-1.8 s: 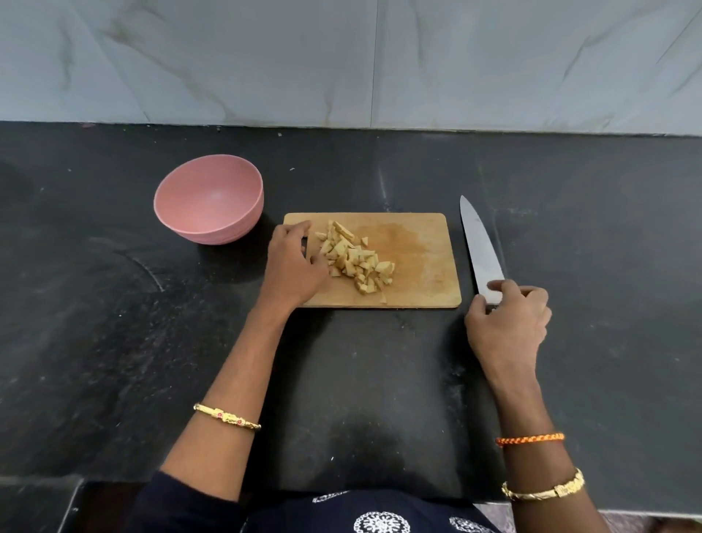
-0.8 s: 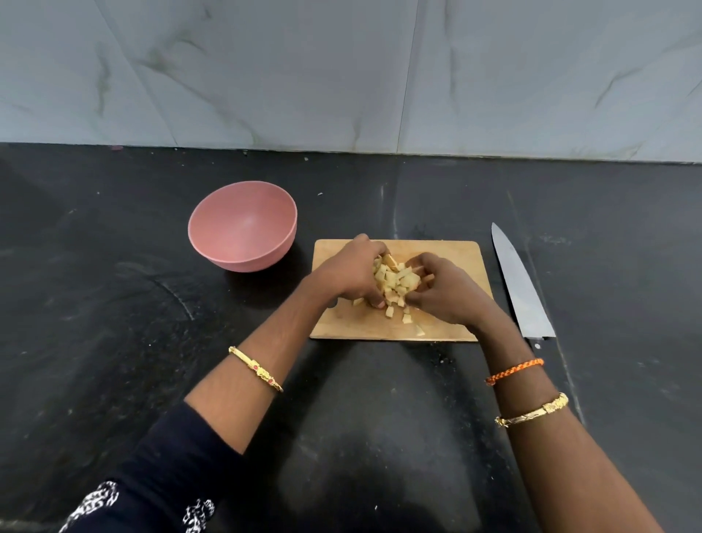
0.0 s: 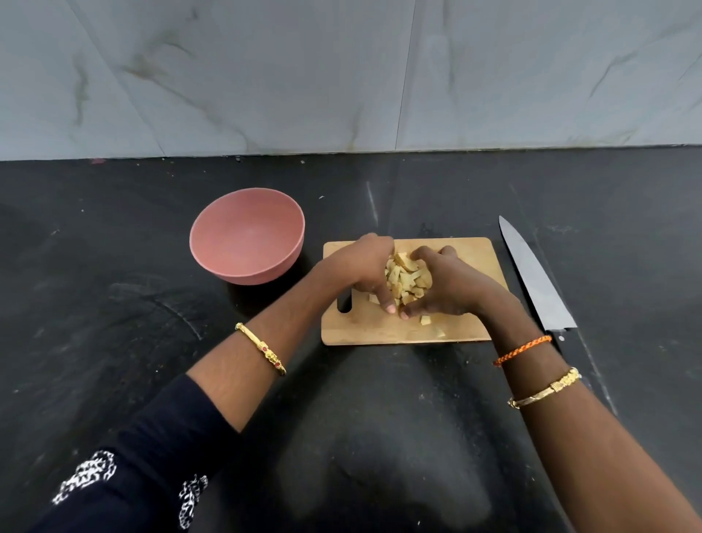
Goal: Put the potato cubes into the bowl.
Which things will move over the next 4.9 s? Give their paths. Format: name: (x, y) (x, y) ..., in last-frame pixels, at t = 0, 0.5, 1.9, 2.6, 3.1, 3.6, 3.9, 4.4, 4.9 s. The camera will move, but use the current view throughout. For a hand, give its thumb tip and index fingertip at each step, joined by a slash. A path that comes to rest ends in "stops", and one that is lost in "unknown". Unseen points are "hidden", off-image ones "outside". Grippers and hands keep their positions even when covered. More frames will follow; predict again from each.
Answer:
chopped potato cubes: (406, 279) (407, 300) (259, 215) (405, 280) (405, 280) (409, 286) (407, 281) (412, 276) (420, 266)
left hand: (397, 311)/(393, 255) (409, 284)/(418, 273) (236, 223)/(246, 220) (355, 234)/(366, 226) (390, 287)/(382, 243) (403, 320)/(399, 256) (400, 310)/(388, 256) (403, 309)/(396, 270) (410, 268)/(419, 267)
right hand: (401, 314)/(407, 252) (397, 308)/(404, 258) (232, 213)/(241, 223) (351, 338)/(348, 326) (432, 296)/(435, 272) (426, 299)/(430, 281) (434, 274)/(432, 258) (407, 316)/(410, 256) (404, 291)/(398, 257)

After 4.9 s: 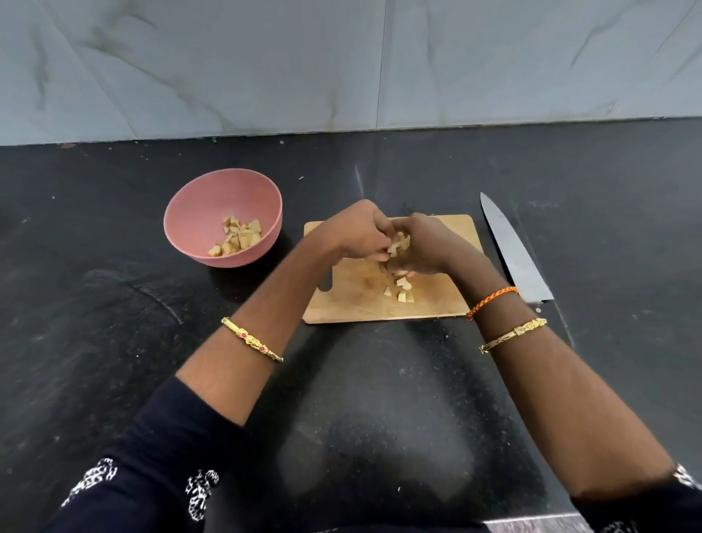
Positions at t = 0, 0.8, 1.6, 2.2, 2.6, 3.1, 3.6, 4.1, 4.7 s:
chopped potato cubes: (399, 244) (369, 180) (235, 234) (235, 234) (235, 234) (235, 234) (392, 210) (225, 180) (235, 231)
left hand: (389, 246)/(398, 244) (377, 234)/(373, 222) (331, 243)/(344, 221) (327, 228)/(346, 228) (333, 231)/(348, 232) (358, 259)/(365, 249) (367, 215)/(392, 208) (181, 140)/(244, 149) (340, 198)/(347, 197)
right hand: (384, 269)/(378, 236) (356, 188)/(357, 182) (283, 143)/(287, 153) (358, 244)/(387, 215) (394, 249)/(403, 252) (414, 220)/(421, 245) (392, 185)/(390, 197) (231, 134)/(209, 153) (395, 212)/(374, 206)

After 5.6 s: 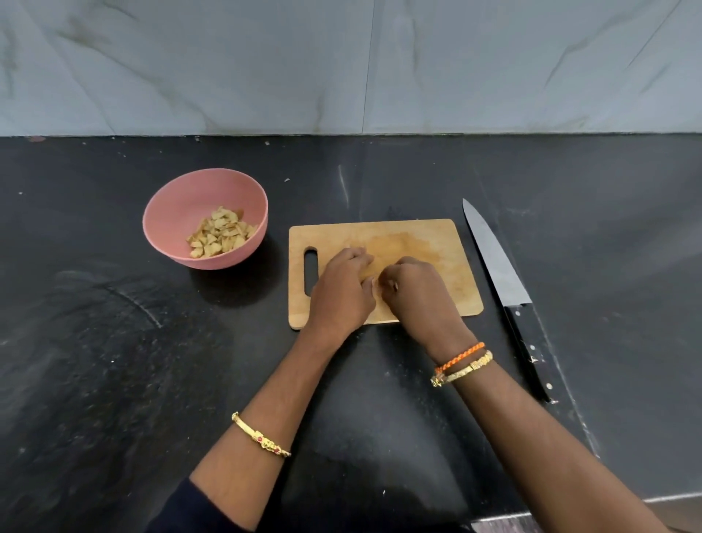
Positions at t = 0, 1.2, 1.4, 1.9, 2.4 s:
left hand: (371, 273)/(370, 249) (245, 182)/(256, 177) (201, 196)/(203, 190) (201, 209)/(202, 194) (391, 300)/(367, 265)
right hand: (384, 278)/(381, 278) (265, 183)/(259, 180) (233, 183)/(225, 180) (412, 248)/(410, 251) (409, 302)/(438, 279)

